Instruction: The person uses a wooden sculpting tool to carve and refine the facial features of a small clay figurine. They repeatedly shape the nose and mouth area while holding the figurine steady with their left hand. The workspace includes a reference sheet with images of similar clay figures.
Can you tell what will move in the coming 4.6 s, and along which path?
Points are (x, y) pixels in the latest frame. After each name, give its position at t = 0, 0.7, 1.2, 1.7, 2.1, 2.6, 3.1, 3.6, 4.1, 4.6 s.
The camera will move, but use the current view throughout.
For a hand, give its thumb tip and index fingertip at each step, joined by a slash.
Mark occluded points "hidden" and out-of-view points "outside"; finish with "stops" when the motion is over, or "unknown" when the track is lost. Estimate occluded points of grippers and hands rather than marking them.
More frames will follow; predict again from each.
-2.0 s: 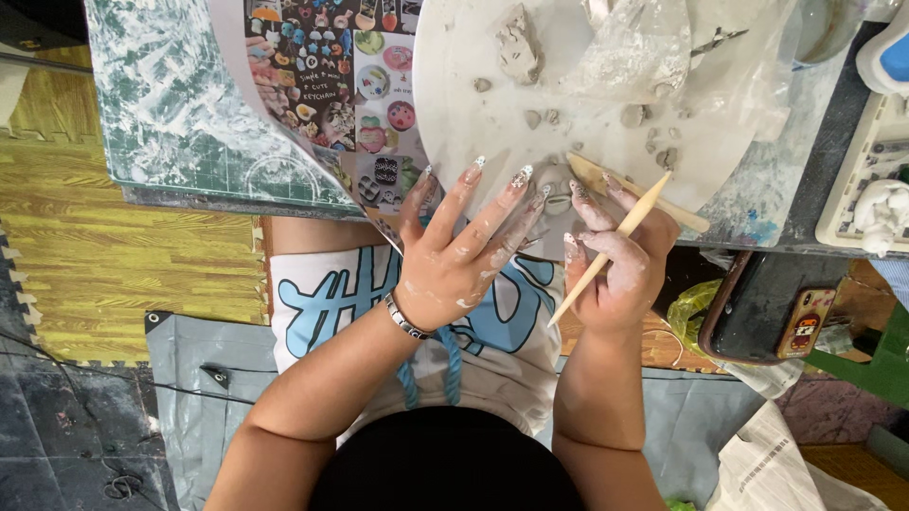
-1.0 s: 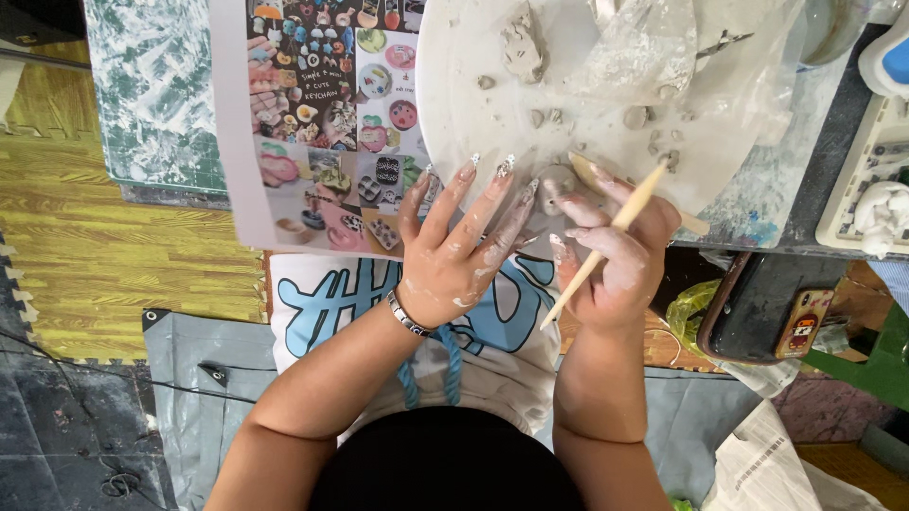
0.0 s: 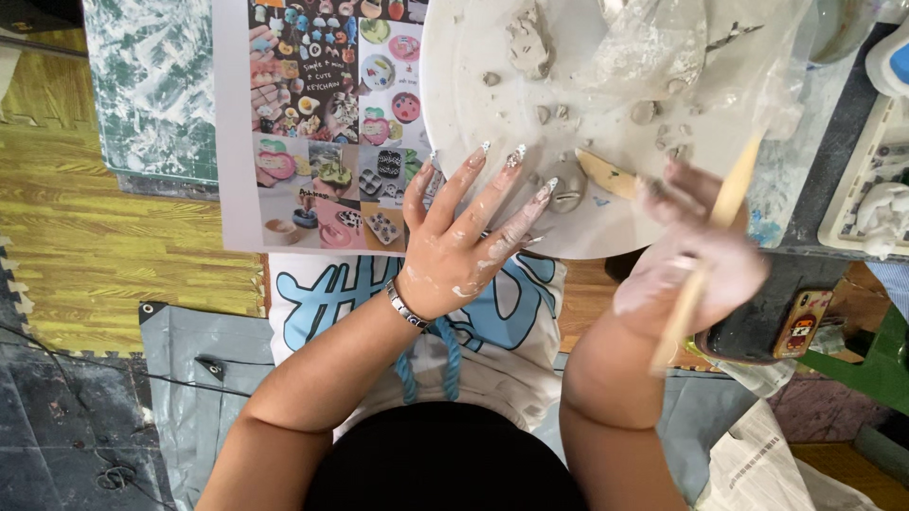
long pointed wooden sculpting tool: (707, 250) (698, 239) (697, 241) (696, 243) (689, 245) (681, 244) (678, 242) (673, 245) (670, 244) (679, 240)
right hand: (642, 244)/(653, 200) (661, 225)/(620, 205) (655, 229)/(613, 211) (652, 226)/(613, 212) (646, 231)/(611, 210) (630, 228)/(604, 210) (625, 227)/(603, 207) (617, 228)/(598, 207) (619, 232)/(599, 207) (630, 228)/(605, 210)

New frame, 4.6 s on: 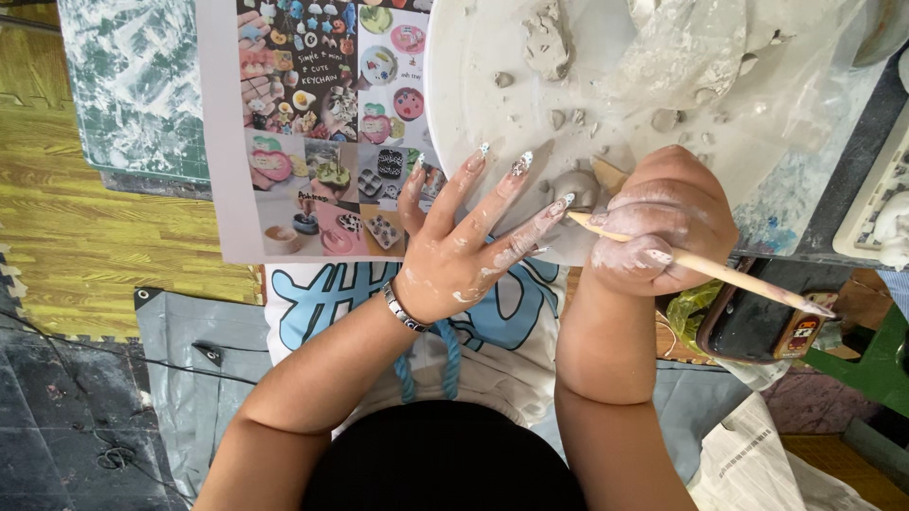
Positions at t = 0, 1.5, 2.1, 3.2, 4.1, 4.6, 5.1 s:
long pointed wooden sculpting tool: (700, 264) (668, 317) (647, 263) (622, 268) (614, 262) (611, 275) (598, 266)
left hand: (521, 230)/(559, 210) (545, 278)/(528, 267) (540, 237)/(543, 217) (526, 232)/(516, 190) (533, 236)/(560, 209) (537, 248)/(553, 205) (540, 245)/(554, 203)
right hand: (649, 253)/(618, 223) (667, 351)/(614, 286) (620, 278)/(626, 228) (591, 272)/(610, 241) (567, 261)/(605, 235) (574, 283)/(610, 242) (553, 245)/(585, 236)

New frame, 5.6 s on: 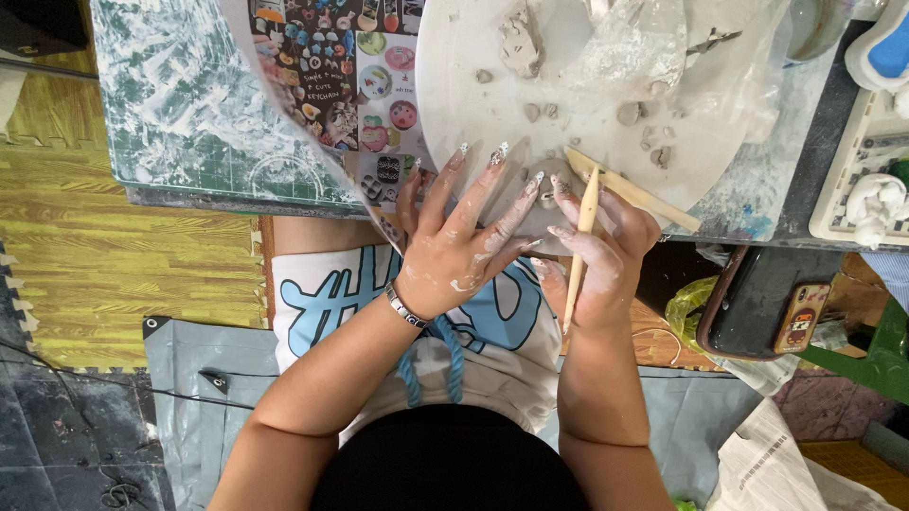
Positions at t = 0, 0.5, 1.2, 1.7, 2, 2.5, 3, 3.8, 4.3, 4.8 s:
long pointed wooden sculpting tool: (579, 250) (580, 251) (665, 260) (628, 248) (612, 230) (684, 249) (688, 258) (674, 257) stops
left hand: (527, 241)/(535, 195) (528, 239)/(535, 193) (518, 230)/(483, 146) (481, 197)/(455, 136) (495, 220)/(472, 160) (515, 280)/(496, 220) (530, 275)/(519, 209) (534, 269)/(527, 202) stops
right hand: (528, 248)/(567, 235) (531, 256)/(564, 228) (635, 250)/(677, 219) (629, 228)/(620, 182) (603, 213)/(585, 183) (638, 228)/(642, 214) (624, 245)/(641, 241) (616, 245)/(628, 232) (615, 246)/(629, 233) (568, 279)/(571, 257)

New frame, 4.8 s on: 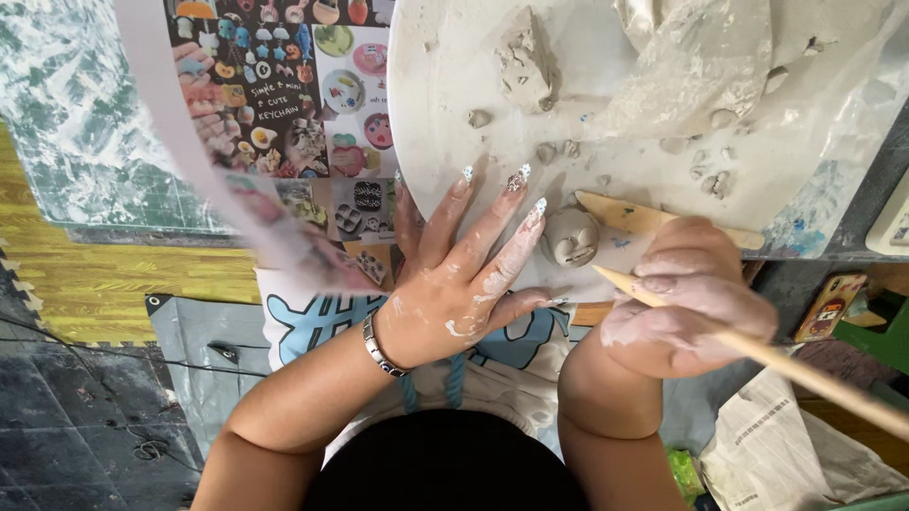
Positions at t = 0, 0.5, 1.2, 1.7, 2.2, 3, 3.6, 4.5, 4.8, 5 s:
long pointed wooden sculpting tool: (753, 348) (724, 417) (706, 302) (705, 300) (681, 309) (646, 290) (649, 283) (660, 272) (674, 286) (860, 292)
left hand: (544, 298)/(541, 220) (543, 343)/(528, 319) (546, 309)/(528, 265) (570, 314)/(583, 243) (556, 245)/(589, 192) (543, 240)/(538, 150) (543, 232)/(543, 154) (538, 253)/(565, 231) (540, 260)/(559, 234) (539, 256)/(538, 178)
right hand: (594, 354)/(597, 312) (579, 371)/(593, 355) (661, 303)/(644, 288) (638, 295)/(626, 275) (644, 226)/(641, 201) (559, 264)/(619, 262) (574, 271)/(625, 255) (577, 273)/(633, 244) (598, 268)/(617, 232) (852, 311)/(795, 222)

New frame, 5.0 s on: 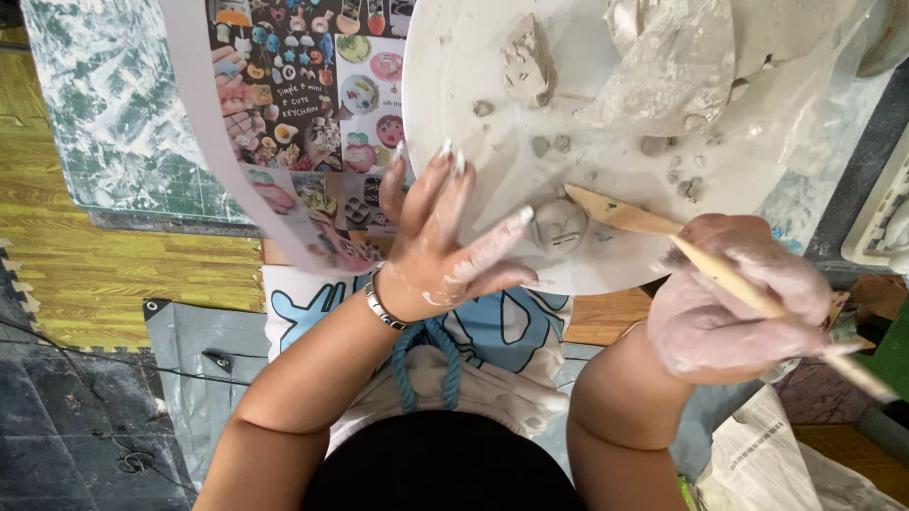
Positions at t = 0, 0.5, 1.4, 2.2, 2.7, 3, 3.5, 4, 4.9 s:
long pointed wooden sculpting tool: (780, 315) (707, 267) (711, 279) (704, 281) (701, 282) (700, 282) (703, 281) (704, 279) (691, 283)
left hand: (531, 281)/(532, 216) (556, 262)/(536, 157) (557, 280)/(539, 174) (560, 276)/(540, 170) (552, 276)/(538, 168) (553, 276)/(538, 169) (552, 273)/(532, 165) stops
right hand: (774, 330)/(732, 260) (676, 247)/(687, 245) (668, 264)/(689, 258) (666, 268)/(688, 261) (663, 264)/(686, 260) (661, 267)/(683, 260) (668, 266)/(688, 260) (667, 264)/(687, 260) (655, 270)/(677, 258)

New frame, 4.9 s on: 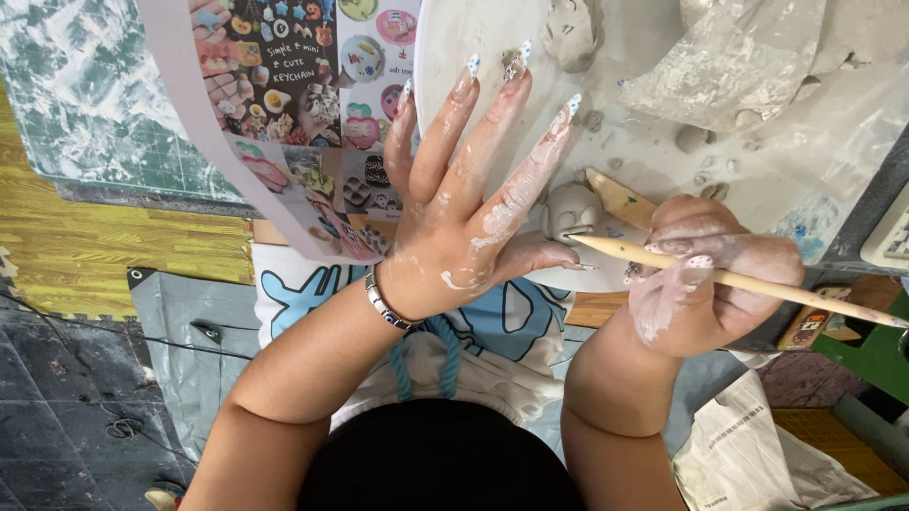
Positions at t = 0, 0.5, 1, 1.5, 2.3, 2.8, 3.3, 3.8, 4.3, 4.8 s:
long pointed wooden sculpting tool: (737, 281) (729, 313) (727, 301) (740, 266) (647, 304) (632, 302) (621, 300) (733, 256) (722, 266) (722, 267)
left hand: (574, 262)/(562, 135) (573, 315)/(599, 262) (574, 327)/(541, 273) (581, 258)/(561, 151) (560, 251)/(522, 153) (530, 240)/(503, 126) (525, 237)/(504, 118) (567, 260)/(508, 121) (567, 259)/(503, 114) (568, 258)/(502, 116)
right hand: (698, 264)/(720, 251) (678, 306)/(694, 285) (720, 300)/(719, 280) (727, 269)/(717, 257) (618, 270)/(620, 270) (591, 304)/(600, 284) (584, 307)/(587, 287) (786, 276)/(731, 242) (738, 272)/(707, 252) (735, 276)/(701, 251)

